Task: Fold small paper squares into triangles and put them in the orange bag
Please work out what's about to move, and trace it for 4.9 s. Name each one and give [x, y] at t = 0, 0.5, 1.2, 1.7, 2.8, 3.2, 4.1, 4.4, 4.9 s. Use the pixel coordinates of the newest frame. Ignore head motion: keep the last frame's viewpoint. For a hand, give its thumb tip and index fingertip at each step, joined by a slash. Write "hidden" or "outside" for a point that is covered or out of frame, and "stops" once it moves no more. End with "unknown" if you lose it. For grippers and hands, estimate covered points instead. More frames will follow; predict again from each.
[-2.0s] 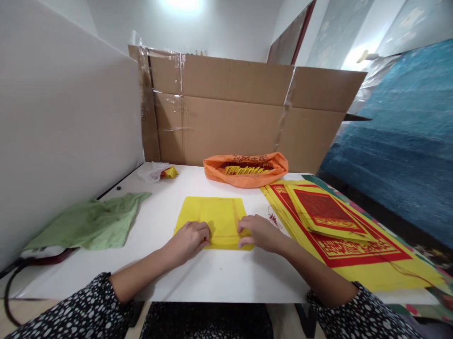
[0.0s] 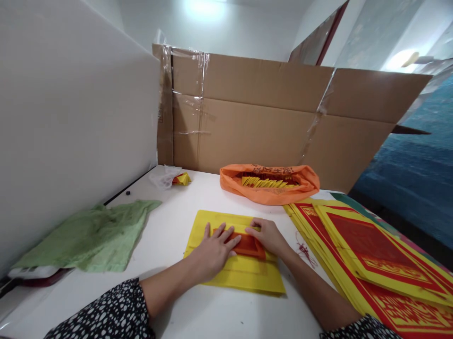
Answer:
small yellow paper square with orange patch: [237, 244] [238, 243] [235, 241] [234, 243] [233, 232] [227, 230] [241, 230] stops
right hand: [248, 228]/[253, 233] [247, 228]/[252, 232] [224, 280]/[232, 240] [235, 295]/[248, 253] [218, 248]/[217, 252] [226, 235]/[225, 237] [226, 236]/[221, 237] stops

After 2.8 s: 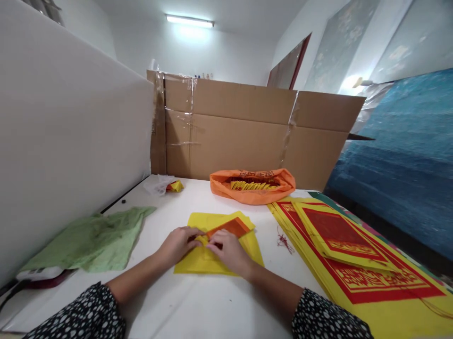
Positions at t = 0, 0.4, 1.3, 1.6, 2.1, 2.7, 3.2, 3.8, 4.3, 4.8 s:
small yellow paper square with orange patch: [223, 229] [218, 228] [230, 228] [231, 228] [231, 228] [229, 230] [230, 222] [220, 232] [224, 230] [230, 230]
left hand: [200, 242]/[205, 236] [197, 230]/[198, 226] [208, 252]/[216, 240] [212, 262]/[217, 240] [213, 265]/[216, 243] [211, 251]/[219, 240] [216, 252]/[234, 246] [211, 248]/[216, 247] [202, 231]/[207, 225] [202, 230]/[208, 234]
right hand: [210, 244]/[210, 248] [217, 232]/[217, 234] [218, 234]/[213, 236] [218, 234]/[213, 236] [218, 235]/[213, 236] [224, 262]/[220, 245] [225, 230]/[223, 225] [228, 236]/[226, 225] [225, 233]/[224, 227] [225, 233]/[219, 234]

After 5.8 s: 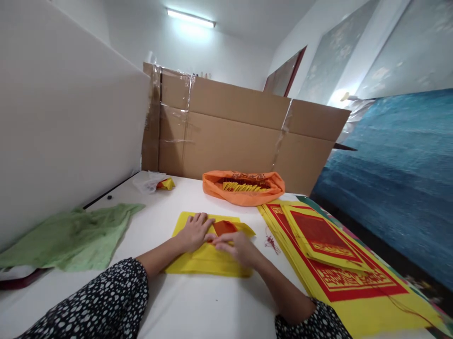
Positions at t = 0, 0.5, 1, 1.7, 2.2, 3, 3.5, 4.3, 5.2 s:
small yellow paper square with orange patch: [224, 229] [224, 229] [224, 231] [215, 241] [215, 236] [215, 235] [211, 235] [218, 227] [210, 230]
left hand: [217, 234]/[216, 222] [221, 249]/[224, 218] [227, 249]/[223, 220] [208, 254]/[213, 245] [206, 234]/[214, 230] [209, 231]/[213, 232] [205, 244]/[214, 230] [215, 219]/[211, 223] [213, 232]/[204, 234]
right hand: [216, 246]/[212, 242] [234, 230]/[235, 223] [230, 233]/[235, 223] [230, 249]/[223, 248] [221, 240]/[217, 231] [221, 241]/[216, 231] [215, 270]/[210, 241] [228, 239]/[216, 228] [213, 234]/[211, 232]

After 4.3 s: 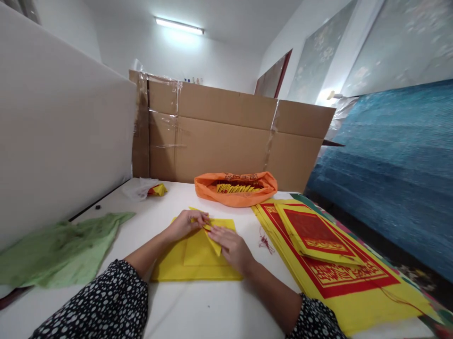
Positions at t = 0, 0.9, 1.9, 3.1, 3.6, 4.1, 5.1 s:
small yellow paper square with orange patch: [210, 231] [201, 234] [206, 235] [200, 223] [206, 251] [205, 241] [207, 238]
left hand: [205, 223]/[202, 227] [204, 236]/[196, 240] [205, 241]/[196, 239] [197, 223]/[201, 221] [196, 250]/[213, 241] [201, 241]/[207, 239] [202, 235]/[199, 238]
right hand: [220, 243]/[207, 233] [204, 239]/[203, 236] [199, 278]/[198, 252] [203, 224]/[201, 223] [213, 265]/[199, 265] [207, 242]/[207, 238] [197, 291]/[197, 251]

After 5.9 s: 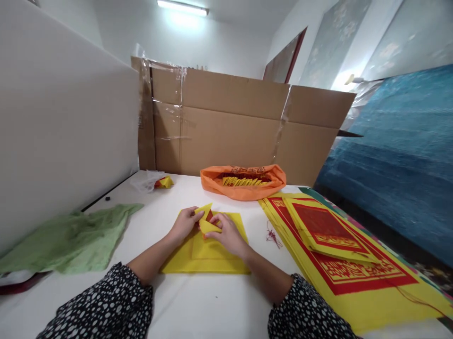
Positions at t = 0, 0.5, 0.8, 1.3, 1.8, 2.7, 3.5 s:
small yellow paper square with orange patch: [207, 219] [209, 217] [209, 215] [212, 209] [208, 214] stops
left hand: [208, 210]/[207, 217] [203, 205]/[204, 213] [214, 221]/[211, 211] [208, 218]/[217, 208] [201, 206]/[206, 209] [204, 209]/[212, 208] [205, 211]/[205, 200]
right hand: [206, 234]/[210, 225] [217, 220]/[223, 228] [209, 228]/[214, 230] [213, 219]/[217, 212] [214, 219]/[220, 226] [212, 221]/[216, 226] [208, 212]/[214, 202]

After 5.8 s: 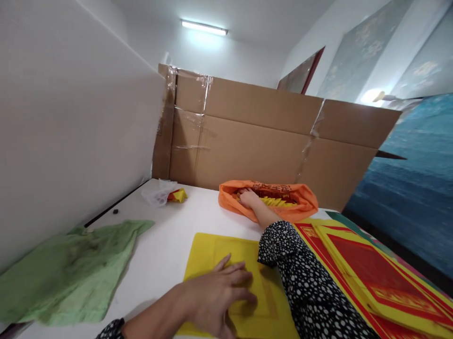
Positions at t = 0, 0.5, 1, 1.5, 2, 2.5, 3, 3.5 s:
small yellow paper square with orange patch: [239, 282] [253, 291] [253, 260] [243, 258] [242, 257] [238, 256] [240, 259] [240, 259]
left hand: outside/[261, 300] [247, 329]/[261, 318] [248, 272]/[254, 258] [238, 269]/[242, 254] unknown
right hand: [235, 200]/[235, 197] [270, 275]/[265, 264] [264, 250]/[265, 253] [257, 241]/[259, 245] [257, 240]/[259, 244] [236, 281]/[233, 254] [257, 309]/[259, 268] [264, 295]/[259, 258]

